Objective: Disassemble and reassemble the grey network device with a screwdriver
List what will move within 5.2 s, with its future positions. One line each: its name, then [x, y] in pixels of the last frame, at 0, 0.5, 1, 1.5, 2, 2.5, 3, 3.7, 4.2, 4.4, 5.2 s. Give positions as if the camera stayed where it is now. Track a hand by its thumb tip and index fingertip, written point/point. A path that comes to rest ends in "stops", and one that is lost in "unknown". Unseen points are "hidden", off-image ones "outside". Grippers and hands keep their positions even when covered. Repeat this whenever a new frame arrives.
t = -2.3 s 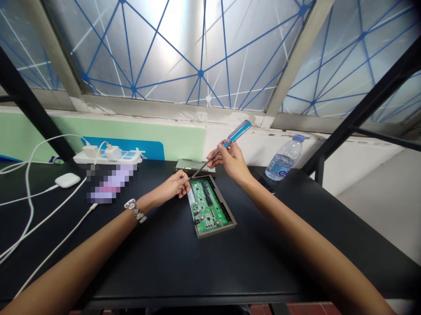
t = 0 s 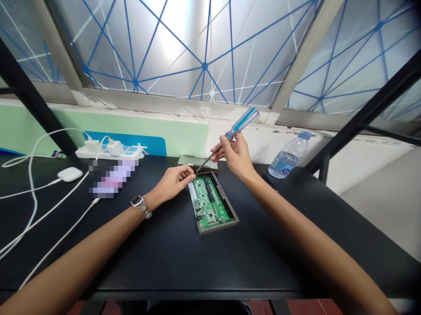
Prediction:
blue-handled screwdriver: [228, 138] [203, 132] [199, 139] [199, 140] [200, 139] [199, 139] [198, 139] [198, 139] [196, 139] [196, 139] [199, 140]
left hand: [195, 176]/[194, 178] [194, 173]/[195, 175] [193, 174]/[193, 176] [192, 174]/[193, 177] [199, 169]/[197, 169] [199, 169]/[202, 167] [198, 168]/[201, 170] [199, 168]/[198, 169] [199, 168]/[203, 167] [201, 170]/[198, 164] [198, 169]/[199, 168]
right hand: [219, 135]/[225, 136] [195, 137]/[200, 136] [193, 142]/[198, 142] [192, 145]/[197, 143] [192, 146]/[197, 143] [191, 149]/[197, 148] [192, 157]/[190, 157] [190, 157]/[195, 158] [194, 156]/[192, 156] [193, 156]/[196, 156] [191, 155]/[193, 151]

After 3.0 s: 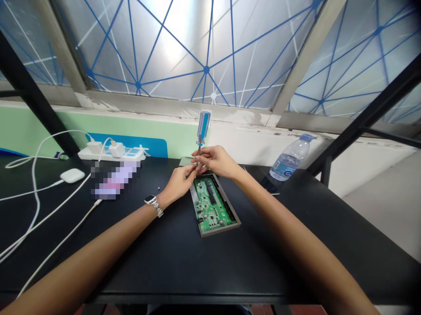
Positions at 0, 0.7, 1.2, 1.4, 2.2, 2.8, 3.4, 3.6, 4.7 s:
right hand: [195, 159]/[193, 159] [192, 159]/[198, 160] [197, 158]/[194, 158] [196, 159]/[198, 158] [193, 157]/[195, 153] [195, 156]/[200, 157] [193, 156]/[194, 153] [195, 156]/[194, 157] [197, 148]/[200, 143]

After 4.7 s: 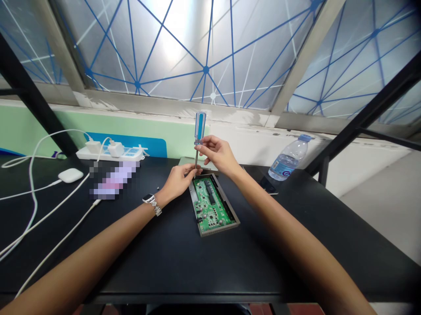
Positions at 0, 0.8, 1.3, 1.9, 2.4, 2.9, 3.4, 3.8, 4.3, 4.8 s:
blue-handled screwdriver: [198, 142] [199, 142] [198, 144] [214, 132] [256, 165] [247, 172] [243, 175] [241, 176] [239, 176] [243, 176]
grey device chassis with green circuit board: [212, 205] [212, 205] [214, 206] [215, 206] [218, 209] [199, 206] stops
small screw: [158, 188] [158, 188] [158, 188] [158, 188] [158, 188] [158, 188] [158, 188] [167, 184] [178, 179] [191, 173]
left hand: [199, 170]/[203, 168] [189, 176]/[192, 178] [183, 183]/[187, 181] [189, 188]/[195, 180] [226, 195]/[226, 192] [188, 192]/[193, 179] [163, 180]/[163, 180] [157, 188]/[159, 190] [169, 189]/[170, 191] [192, 171]/[191, 174]
right hand: [197, 148]/[200, 143] [195, 145]/[203, 144] [195, 148]/[201, 146] [214, 131]/[217, 130] [261, 157]/[263, 163] [252, 163]/[254, 168] [243, 168]/[249, 170] stops

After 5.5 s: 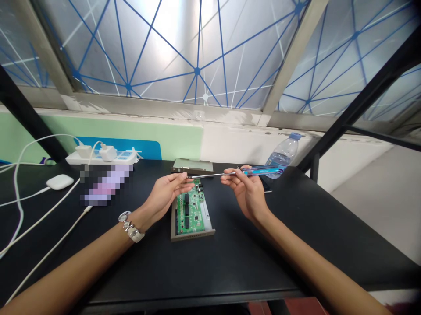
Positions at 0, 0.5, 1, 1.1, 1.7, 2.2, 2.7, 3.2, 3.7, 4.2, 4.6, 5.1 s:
blue-handled screwdriver: [238, 173] [238, 174] [239, 166] [240, 157] [199, 144] [201, 146] [200, 145] stops
left hand: [189, 174]/[190, 178] [188, 174]/[190, 179] [190, 175]/[191, 178] [192, 176]/[193, 179] [197, 174]/[198, 175] [197, 175]/[198, 177] [202, 172]/[197, 172] [199, 171]/[202, 173] [202, 170]/[198, 169] [201, 169]/[198, 170] [200, 169]/[204, 172] [199, 170]/[203, 170]
right hand: [236, 170]/[242, 170] [236, 171]/[243, 170] [237, 163]/[244, 162] [235, 154]/[243, 153] [194, 148]/[199, 145] [196, 150]/[201, 147] [194, 151]/[200, 147] [195, 159]/[192, 155] [195, 158]/[197, 160] [192, 159]/[200, 158] [196, 159]/[192, 156] [196, 158]/[198, 158]

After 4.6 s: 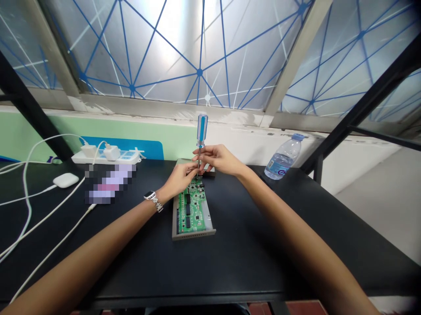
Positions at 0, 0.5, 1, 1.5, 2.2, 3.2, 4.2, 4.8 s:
grey device chassis with green circuit board: [191, 207] [191, 207] [191, 207] [191, 207] [191, 207] [188, 214] stops
right hand: [198, 159]/[194, 156] [197, 158]/[199, 158] [196, 156]/[204, 156] [198, 158]/[196, 157] [196, 160]/[201, 161] [201, 162]/[201, 164] [197, 163]/[194, 159] [195, 162]/[200, 164]

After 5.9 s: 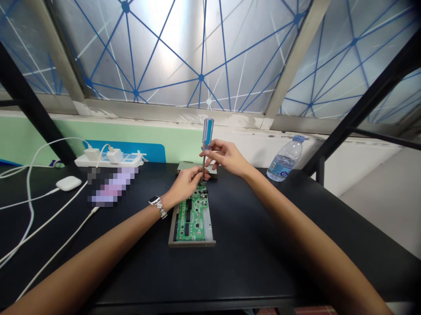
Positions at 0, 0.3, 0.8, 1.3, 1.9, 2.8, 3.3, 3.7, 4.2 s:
blue-handled screwdriver: [205, 149] [206, 148] [205, 148] [207, 148] [206, 148] [207, 150] [210, 150] [213, 146] [215, 145]
left hand: [204, 173]/[209, 174] [204, 173]/[209, 173] [204, 172]/[209, 172] [203, 176]/[207, 175] [187, 183]/[197, 181] [175, 181]/[178, 180] [174, 187]/[176, 188] [176, 181]/[178, 181] [186, 183]/[186, 179]
right hand: [204, 154]/[207, 152] [203, 152]/[208, 149] [204, 150]/[209, 150] [205, 150]/[211, 149] [204, 150]/[210, 150] [205, 153]/[213, 149] [201, 155]/[206, 152] [204, 148]/[207, 149] [204, 143]/[211, 145]

